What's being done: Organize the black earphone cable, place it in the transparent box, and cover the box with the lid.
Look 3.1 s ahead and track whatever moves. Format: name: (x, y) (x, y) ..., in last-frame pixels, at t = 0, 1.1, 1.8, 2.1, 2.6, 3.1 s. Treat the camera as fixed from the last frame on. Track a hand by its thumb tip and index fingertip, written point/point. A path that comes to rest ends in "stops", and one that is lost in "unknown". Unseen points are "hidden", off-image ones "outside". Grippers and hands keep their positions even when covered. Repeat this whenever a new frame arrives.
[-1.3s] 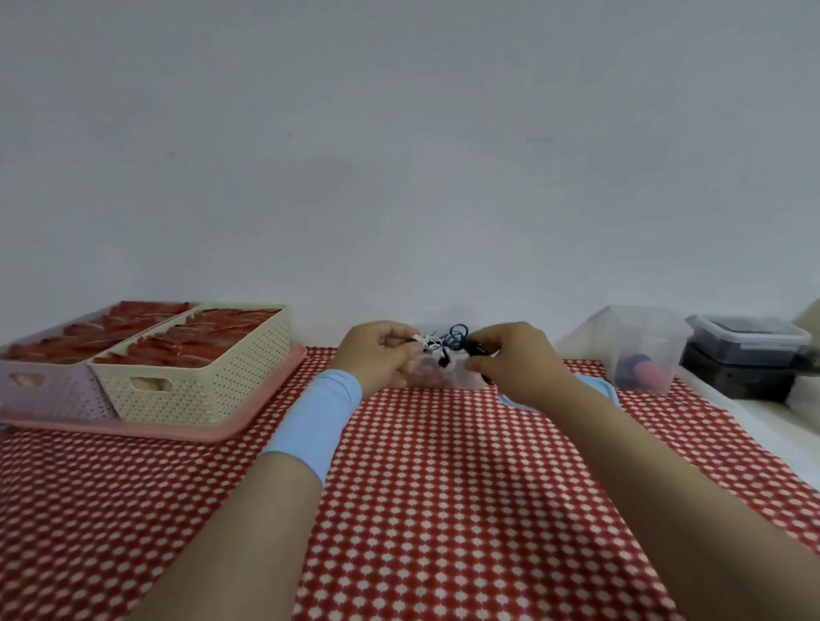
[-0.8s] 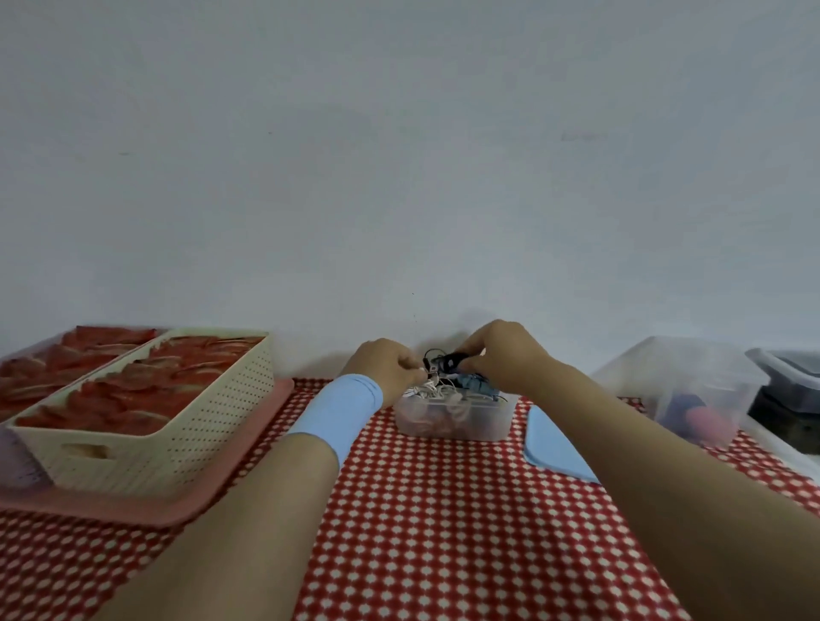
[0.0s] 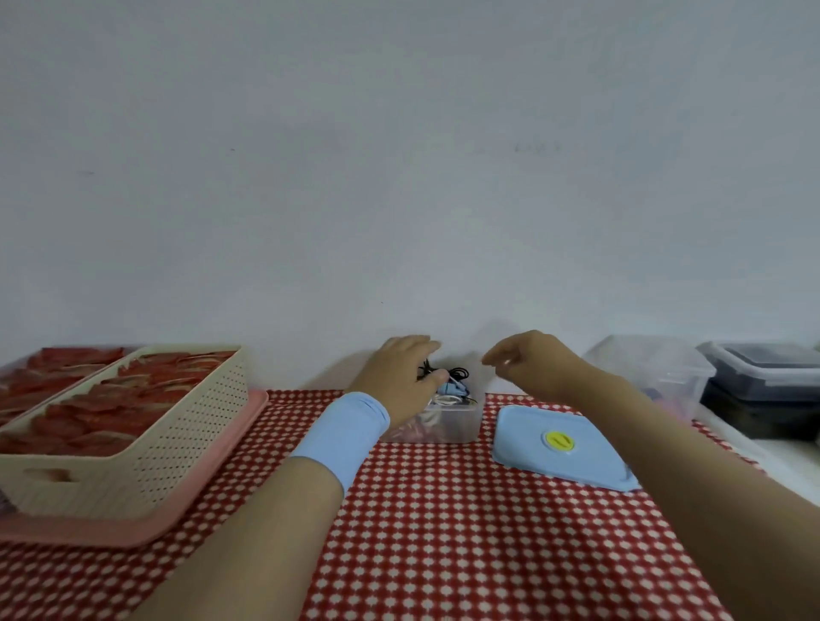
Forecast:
light blue lid with yellow valve: (560, 444) (488, 367) (421, 380) (421, 384) stops
left hand: (441, 366)/(439, 337) (422, 345)/(441, 339) (393, 402)/(394, 384) (388, 380)/(390, 388) (378, 381)/(370, 406) (389, 389)/(383, 370)
right hand: (500, 372)/(484, 364) (533, 374)/(555, 355) (485, 374)/(470, 359) (483, 376)/(468, 370) (477, 380)/(465, 378) (453, 382)/(473, 352)

